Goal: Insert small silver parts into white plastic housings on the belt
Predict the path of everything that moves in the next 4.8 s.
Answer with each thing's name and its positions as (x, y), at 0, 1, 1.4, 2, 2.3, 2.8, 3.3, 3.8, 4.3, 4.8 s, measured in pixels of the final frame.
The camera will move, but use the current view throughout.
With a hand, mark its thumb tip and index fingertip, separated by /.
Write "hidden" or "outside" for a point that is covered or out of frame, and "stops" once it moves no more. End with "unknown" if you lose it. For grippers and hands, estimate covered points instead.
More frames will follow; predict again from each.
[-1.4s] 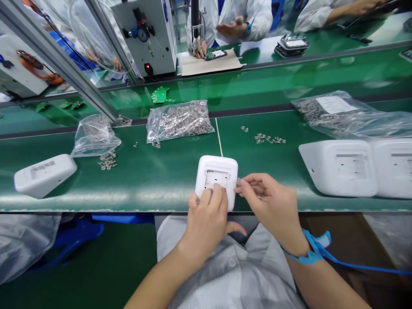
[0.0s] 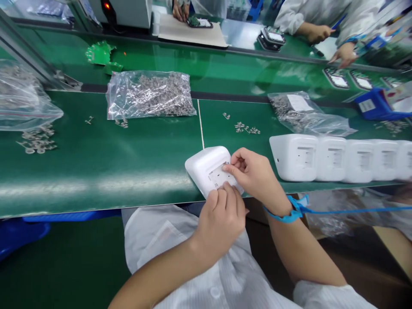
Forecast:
white plastic housing: (212, 172) (213, 172) (213, 173) (201, 176) (161, 183) (126, 183) (152, 168) (155, 171) (164, 168) (165, 167)
small silver spring contact: (225, 166) (226, 166) (226, 166) (211, 169) (167, 171) (162, 164) (157, 157) (160, 159) (169, 155) (173, 155)
left hand: (244, 205)/(235, 186) (237, 204)/(234, 186) (237, 204)/(235, 186) (227, 207)/(221, 190) (183, 208)/(175, 198) (154, 202)/(143, 190) (185, 191)/(174, 177) (187, 193)/(177, 179) (196, 191)/(187, 176) (196, 188)/(193, 173)
right hand: (225, 165)/(233, 167) (228, 166)/(236, 167) (231, 167)/(236, 168) (203, 147)/(206, 148) (116, 126)/(115, 125) (88, 128)/(87, 128) (174, 161)/(167, 162) (183, 165)/(172, 165) (197, 160)/(186, 159) (188, 161)/(186, 164)

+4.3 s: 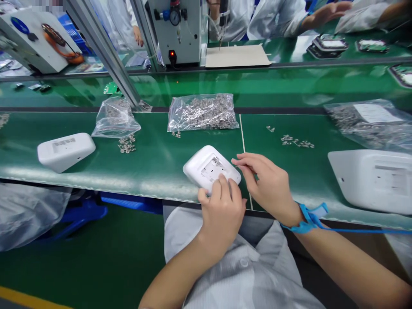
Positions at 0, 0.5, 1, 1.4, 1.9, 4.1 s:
white plastic housing: (210, 170) (207, 166) (199, 164) (194, 163) (189, 166) (120, 180)
left hand: (240, 195)/(231, 180) (240, 193)/(237, 178) (240, 195)/(237, 178) (240, 196)/(238, 179) (243, 195)/(238, 178) (134, 200)/(122, 185)
right hand: (245, 165)/(235, 163) (234, 166)/(232, 169) (230, 167)/(234, 173) (232, 167)/(235, 171) (230, 167)/(236, 168) (230, 160)/(228, 162)

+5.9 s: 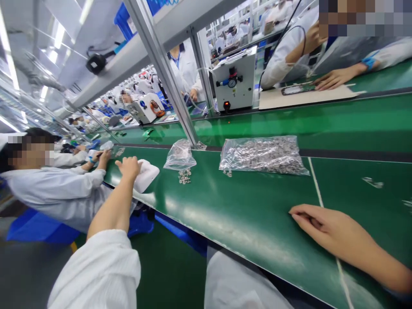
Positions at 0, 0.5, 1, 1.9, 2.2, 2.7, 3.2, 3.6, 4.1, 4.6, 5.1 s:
white plastic housing: (145, 176) (152, 176) (164, 176) stops
white plastic housing: hidden hidden outside (314, 243) (314, 243) (314, 243) (314, 243) (317, 242) (385, 285) outside outside
white plastic housing: (134, 168) (142, 167) (150, 165) (150, 165) (150, 165) (150, 165) (150, 165) hidden hidden hidden hidden
bunch of small silver springs: (185, 177) hidden hidden (250, 179) (255, 183) (257, 184) (257, 178) stops
right hand: (298, 217)/(294, 216) outside (378, 283)/(411, 280) (275, 180)/(279, 178) (281, 176)/(282, 173) (280, 182)/(274, 179) (309, 203)/(298, 207) (352, 245)/(344, 252) outside outside outside

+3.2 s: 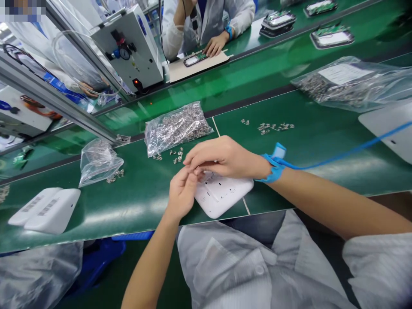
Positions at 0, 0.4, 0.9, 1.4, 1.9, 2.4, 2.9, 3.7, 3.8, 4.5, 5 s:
white plastic housing: (222, 189) (224, 185) (256, 188) (270, 188) (272, 189) (273, 189) (274, 189) (232, 190) (218, 192) (210, 180) (210, 180)
left hand: (199, 176)/(203, 178) (251, 213)/(236, 195) (302, 224)/(274, 199) (311, 224)/(290, 195) (310, 222)/(291, 195) (304, 223)/(297, 198) (302, 222)/(296, 197) (273, 224)/(246, 199) (255, 222)/(228, 199) (245, 209)/(230, 194) (250, 210)/(239, 194)
right hand: (196, 165)/(193, 172) (230, 180)/(230, 187) (268, 177)/(272, 176) (288, 184)/(289, 187) (288, 182)/(292, 179) (288, 185)/(295, 176) (287, 186)/(296, 175) (218, 155)/(219, 153) (198, 157)/(196, 155) (231, 177)/(227, 182) (230, 177)/(231, 181)

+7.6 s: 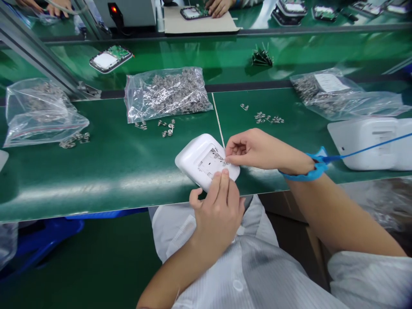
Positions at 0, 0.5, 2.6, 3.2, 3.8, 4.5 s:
white plastic housing: (206, 161) (206, 161) (10, 176) stops
white plastic housing: (366, 144) (366, 144) (269, 163) (220, 167) stops
left hand: (239, 194)/(234, 181) (241, 195)/(235, 182) (86, 148)/(87, 142) (168, 138)/(170, 140) (189, 110)/(179, 114) (184, 114)/(181, 115)
right hand: (228, 159)/(230, 160) (233, 159)/(232, 161) (234, 170)/(238, 149) (193, 169)/(189, 156) (199, 115)/(194, 104) (194, 102)/(197, 103)

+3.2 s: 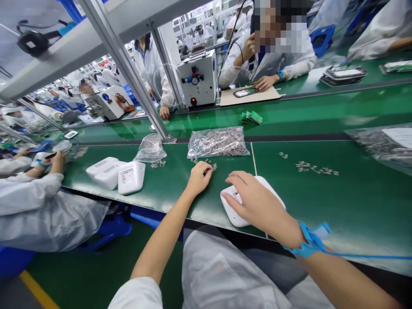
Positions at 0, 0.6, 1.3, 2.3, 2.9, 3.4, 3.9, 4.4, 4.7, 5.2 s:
left hand: (211, 170)/(213, 172) (227, 155)/(221, 156) (225, 156)/(223, 156) (223, 156)/(224, 153) (224, 157)/(227, 154) (228, 159)/(228, 157) (229, 157)/(229, 157) (227, 154)/(224, 155) (229, 158)/(228, 158) (228, 158)/(227, 156)
right hand: (225, 193)/(224, 184) (235, 158)/(232, 151) (233, 149)/(235, 150) (225, 153)/(229, 155) (235, 153)/(230, 154) (228, 154)/(231, 153) (234, 152)/(231, 157) (231, 155)/(231, 157) (233, 154)/(235, 155) (233, 155)/(235, 156)

